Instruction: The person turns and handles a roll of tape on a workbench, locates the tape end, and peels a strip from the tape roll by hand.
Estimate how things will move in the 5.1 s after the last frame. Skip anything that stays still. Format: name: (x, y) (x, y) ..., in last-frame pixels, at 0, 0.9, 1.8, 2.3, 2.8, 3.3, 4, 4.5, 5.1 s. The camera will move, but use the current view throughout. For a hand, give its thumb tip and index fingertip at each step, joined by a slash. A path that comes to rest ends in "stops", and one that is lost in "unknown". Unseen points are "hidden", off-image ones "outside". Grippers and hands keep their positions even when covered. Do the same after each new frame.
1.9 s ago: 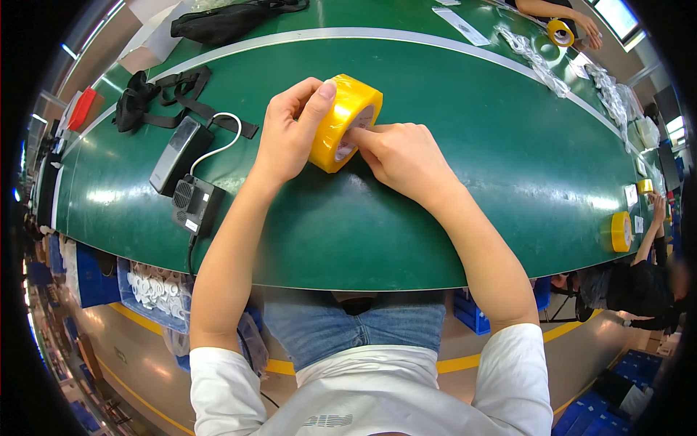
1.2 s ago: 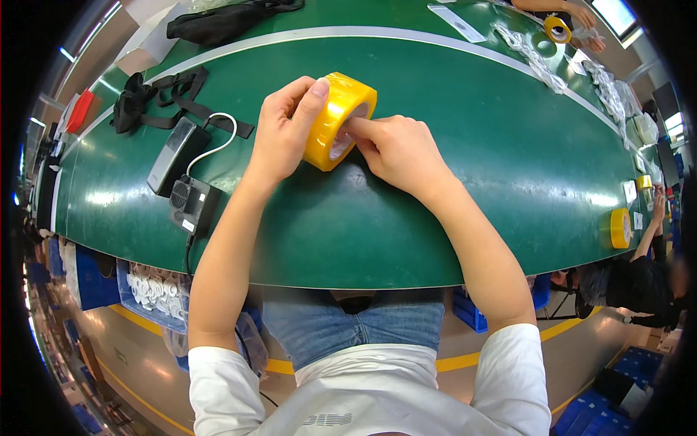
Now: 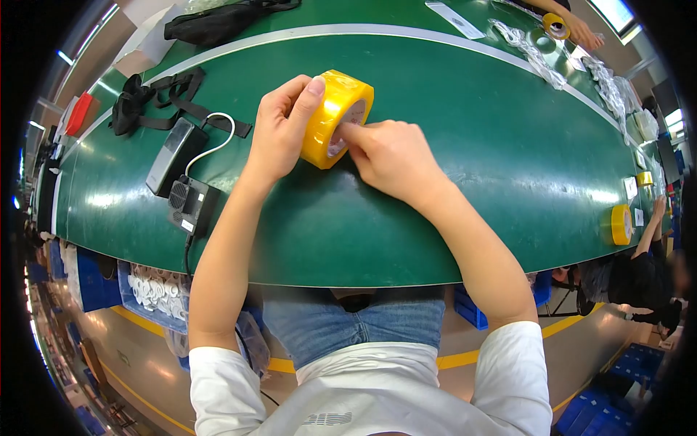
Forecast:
yellow tape roll: (335, 119) (336, 119) (336, 119) (331, 119) (336, 120) (336, 118) (320, 121) (314, 133) (314, 138)
right hand: (352, 149)/(343, 143) (348, 140)/(343, 133) (365, 119)/(354, 119) (372, 122)/(369, 97) (358, 133)/(356, 103) (362, 135)/(357, 100) (357, 138)/(350, 98) (353, 137)/(346, 116) (350, 136)/(345, 124)

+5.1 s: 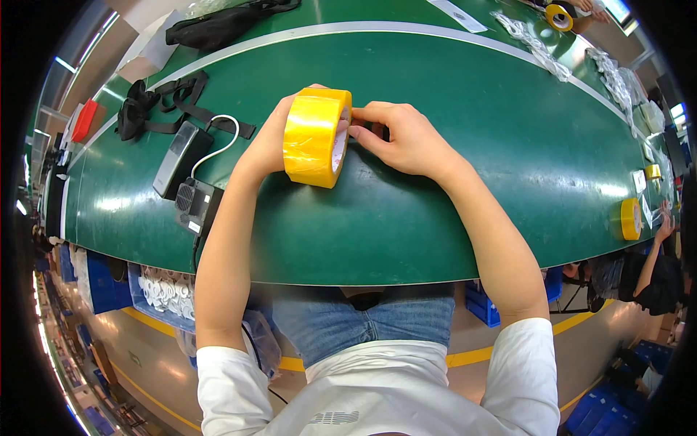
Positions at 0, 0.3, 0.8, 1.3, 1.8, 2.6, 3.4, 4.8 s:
left hand: (343, 143)/(339, 107) (341, 146)/(338, 105) (342, 136)/(334, 108) (343, 135)/(332, 104) (340, 140)/(335, 108) (339, 141)/(342, 106) (339, 142)/(330, 95) (342, 135)/(325, 91)
right hand: (353, 133)/(347, 122) (353, 130)/(349, 120) (360, 127)/(361, 122) (356, 131)/(358, 124) (352, 133)/(356, 124) (353, 130)/(355, 122) (355, 129)/(363, 121) (350, 125)/(353, 124)

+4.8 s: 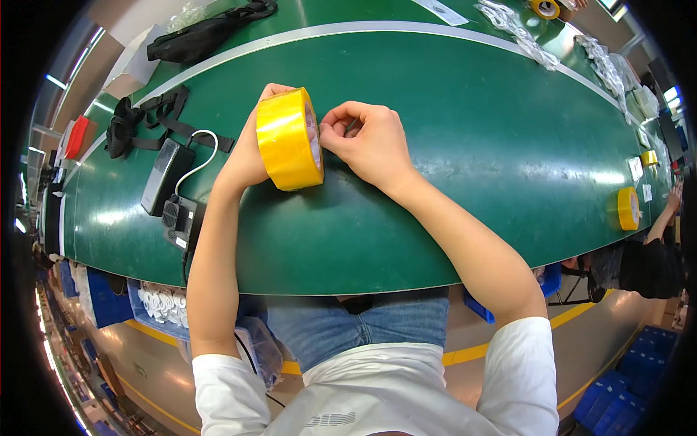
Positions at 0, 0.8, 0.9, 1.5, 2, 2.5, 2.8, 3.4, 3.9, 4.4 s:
left hand: (316, 143)/(297, 99) (319, 129)/(301, 98) (319, 129)/(301, 98) (315, 139)/(298, 95) (318, 131)/(301, 95) (318, 131)/(303, 97) (315, 131)/(305, 98) (316, 143)/(312, 105) (315, 143)/(311, 104) (317, 145)/(313, 99)

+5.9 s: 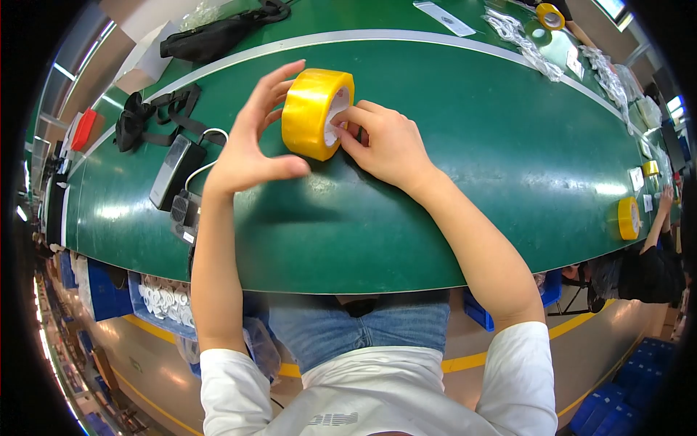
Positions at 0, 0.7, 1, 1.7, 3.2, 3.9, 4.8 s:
yellow tape roll: (318, 114) (321, 90) (325, 90) (323, 105) (337, 96) (332, 102) (333, 101)
left hand: (311, 167)/(298, 65) (291, 115)/(288, 68) (295, 117)/(293, 66) (299, 112)/(298, 85) (310, 115)/(299, 75) (304, 109)/(299, 72) (314, 110)/(299, 90)
right hand: (341, 134)/(339, 124) (359, 100)/(385, 81) (348, 111)/(376, 86) (324, 151)/(349, 114) (354, 106)/(377, 75) (350, 115)/(369, 77) (361, 96)/(376, 98)

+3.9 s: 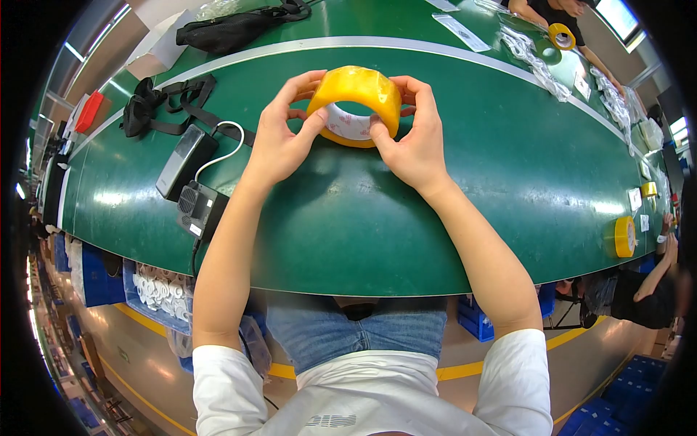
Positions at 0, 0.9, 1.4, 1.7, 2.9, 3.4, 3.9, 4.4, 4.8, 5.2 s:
yellow tape roll: (354, 106) (356, 105) (356, 105) (359, 105) (359, 110) (363, 112) (363, 112) (364, 112) (367, 111) (370, 111)
left hand: (326, 111)/(323, 73) (337, 112)/(322, 91) (340, 113)/(322, 91) (342, 118)/(324, 90) (323, 121)/(333, 75) (329, 137)/(347, 71) (329, 131)/(345, 71) (328, 130)/(345, 71) (331, 131)/(345, 73) (331, 136)/(344, 75)
right hand: (370, 121)/(392, 85) (384, 103)/(398, 106) (351, 139)/(351, 131) (350, 142)/(349, 134) (384, 108)/(413, 101) (392, 98)/(411, 107) (391, 97)/(410, 113) (392, 97)/(411, 113) (399, 93)/(415, 110) (407, 90)/(417, 107)

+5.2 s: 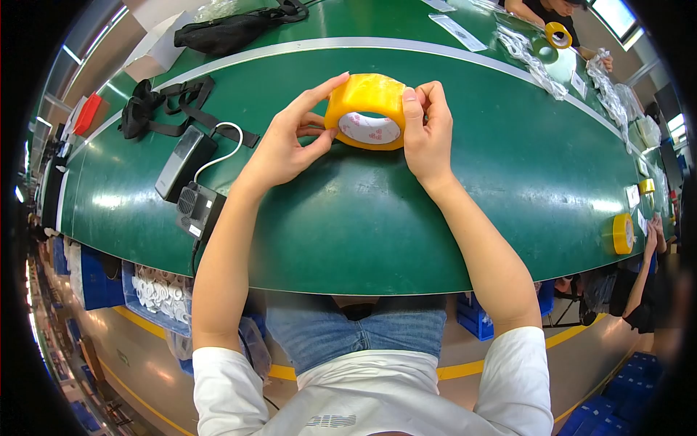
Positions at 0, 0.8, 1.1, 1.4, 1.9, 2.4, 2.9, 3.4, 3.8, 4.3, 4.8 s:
left hand: (329, 136)/(343, 76) (332, 143)/(341, 79) (331, 142)/(339, 77) (332, 142)/(338, 77) (332, 142)/(338, 82) (331, 143)/(337, 93) (334, 143)/(337, 92) (333, 144)/(337, 79) (333, 141)/(329, 81) (330, 139)/(331, 80) (332, 139)/(331, 88)

